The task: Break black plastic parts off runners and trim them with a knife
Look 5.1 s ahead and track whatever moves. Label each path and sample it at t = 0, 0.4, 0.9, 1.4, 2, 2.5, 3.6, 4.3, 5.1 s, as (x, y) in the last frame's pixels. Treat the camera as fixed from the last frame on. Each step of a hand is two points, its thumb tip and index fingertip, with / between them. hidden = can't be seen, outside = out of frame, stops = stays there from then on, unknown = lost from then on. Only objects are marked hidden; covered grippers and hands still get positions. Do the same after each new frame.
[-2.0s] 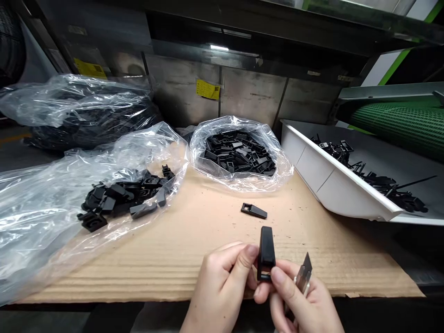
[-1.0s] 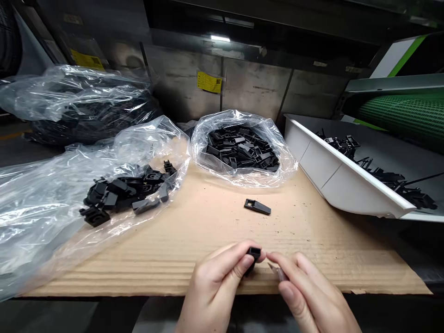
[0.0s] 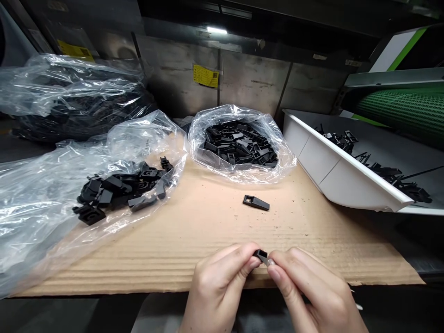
utility knife: (269, 263) (271, 247) (274, 256) (271, 265) (271, 264) (295, 265) (272, 259) (275, 260) (280, 263)
left hand: (253, 258)/(267, 263) (255, 260)/(269, 262) (257, 263)/(273, 254) (256, 262)/(274, 256) (255, 261)/(272, 256) (254, 263)/(262, 263) (263, 266)/(280, 259) (262, 265)/(281, 256) (259, 263)/(276, 254)
right hand: (276, 271)/(266, 275) (281, 254)/(271, 264) (283, 260)/(274, 271) (278, 268)/(269, 278) (279, 267)/(276, 287) (276, 266)/(268, 258) (277, 267)/(266, 271) (282, 268)/(274, 280) (284, 277)/(267, 264)

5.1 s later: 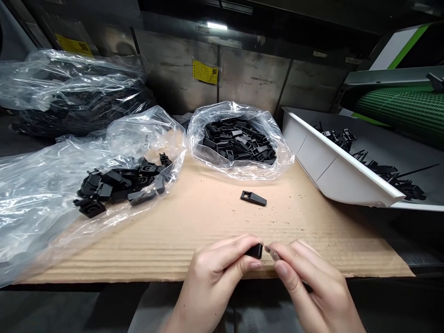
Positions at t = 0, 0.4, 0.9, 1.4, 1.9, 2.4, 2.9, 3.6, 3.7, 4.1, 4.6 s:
utility knife: (274, 254) (278, 251) (298, 250) (295, 253) (293, 257) (295, 258) (296, 258) (270, 253) (266, 253) (263, 252) (275, 236)
tapered black plastic lever: (255, 252) (256, 253) (246, 225) (263, 180) (261, 181) hidden hidden hidden hidden hidden hidden
tapered black plastic lever: (254, 198) (254, 198) (254, 198) (254, 198) (254, 198) (254, 198) (259, 203) (242, 242) (242, 241) (242, 242) (248, 260)
left hand: (254, 255)/(270, 245) (257, 259)/(271, 249) (252, 222)/(265, 209) (269, 198)/(262, 195) (261, 180)/(260, 174) (260, 160)/(263, 146) (265, 207)/(269, 208) (248, 238)/(256, 240) (246, 239)/(254, 239) (245, 241)/(256, 242) (250, 243)/(257, 262)
right hand: (277, 267)/(262, 256) (280, 258)/(266, 266) (279, 243)/(272, 228) (284, 248)/(273, 244) (281, 250)/(272, 247) unknown

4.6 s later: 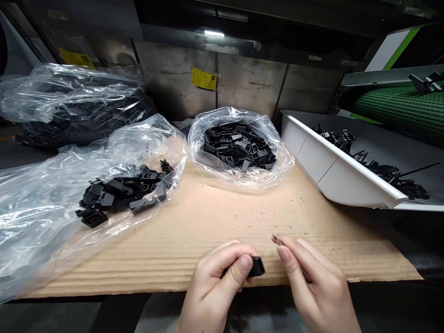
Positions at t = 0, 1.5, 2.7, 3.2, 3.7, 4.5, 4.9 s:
utility knife: (278, 241) (271, 252) (281, 256) (273, 262) (271, 262) (278, 254) (278, 259)
tapered black plastic lever: (253, 267) (254, 268) (258, 252) (259, 253) (258, 253) (262, 254) (262, 254)
left hand: (253, 249)/(262, 269) (248, 259)/(262, 269) (259, 256)/(274, 249) (257, 256)/(273, 249) (257, 254)/(273, 247) (256, 258)/(275, 250) (253, 257)/(274, 252)
right hand: (280, 257)/(268, 247) (277, 262)/(267, 271) (287, 266)/(276, 262) (278, 267)/(270, 274) (277, 270)/(267, 275) (288, 264)/(275, 264) (291, 269)/(286, 287)

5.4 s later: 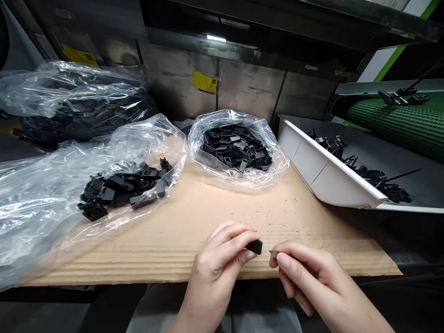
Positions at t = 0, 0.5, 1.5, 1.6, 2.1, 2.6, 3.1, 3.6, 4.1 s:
utility knife: (275, 254) (283, 264) (291, 246) (289, 247) (333, 256) (338, 254) (357, 247) (363, 246) (302, 251)
tapered black plastic lever: (254, 246) (246, 241) (253, 243) (253, 243) (254, 246) (251, 245) (251, 246) (252, 247) (252, 250)
left hand: (249, 249)/(268, 243) (245, 239)/(245, 229) (254, 252)/(258, 238) (252, 253)/(258, 238) (255, 254)/(263, 243) (253, 253)/(260, 241) (253, 253)/(261, 240) (257, 256)/(262, 242) (252, 256)/(260, 249)
right hand: (273, 254)/(282, 288) (264, 260)/(258, 250) (290, 259)/(277, 240) (289, 260)/(277, 243) (299, 254)/(277, 248) (303, 258)/(283, 256) (290, 257)/(277, 253) (301, 264)/(287, 264) (288, 257)/(277, 244)

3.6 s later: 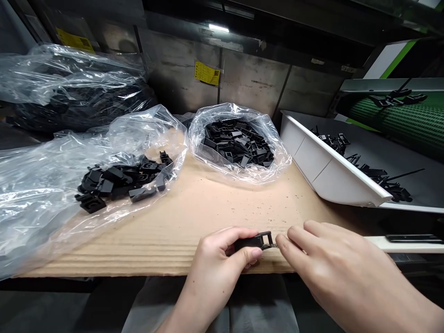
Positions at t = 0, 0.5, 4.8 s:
utility knife: (368, 243) (304, 247) (298, 205)
black plastic runner: (396, 97) (396, 97) (252, 212)
left hand: (258, 251)/(264, 238) (253, 251)/(262, 245) (212, 237)/(211, 201)
right hand: (303, 260)/(288, 259) (290, 253)/(278, 240) (259, 190)/(261, 196)

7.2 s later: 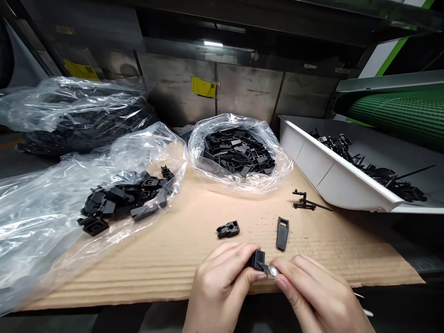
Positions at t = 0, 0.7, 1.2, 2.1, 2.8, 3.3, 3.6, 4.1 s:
utility knife: hidden (269, 260) (295, 266) (273, 262) (265, 270) (264, 278) (297, 285) (267, 270)
blocky black plastic housing: (257, 260) (254, 262) (256, 258) (243, 258) (246, 265) (247, 275) (247, 271) (245, 260)
left hand: (256, 265)/(264, 255) (248, 265)/(259, 252) (251, 261)/(260, 250) (249, 262)/(256, 249) (247, 266)/(260, 261) (247, 273)/(261, 272) (250, 271)/(260, 267) (247, 263)/(258, 260)

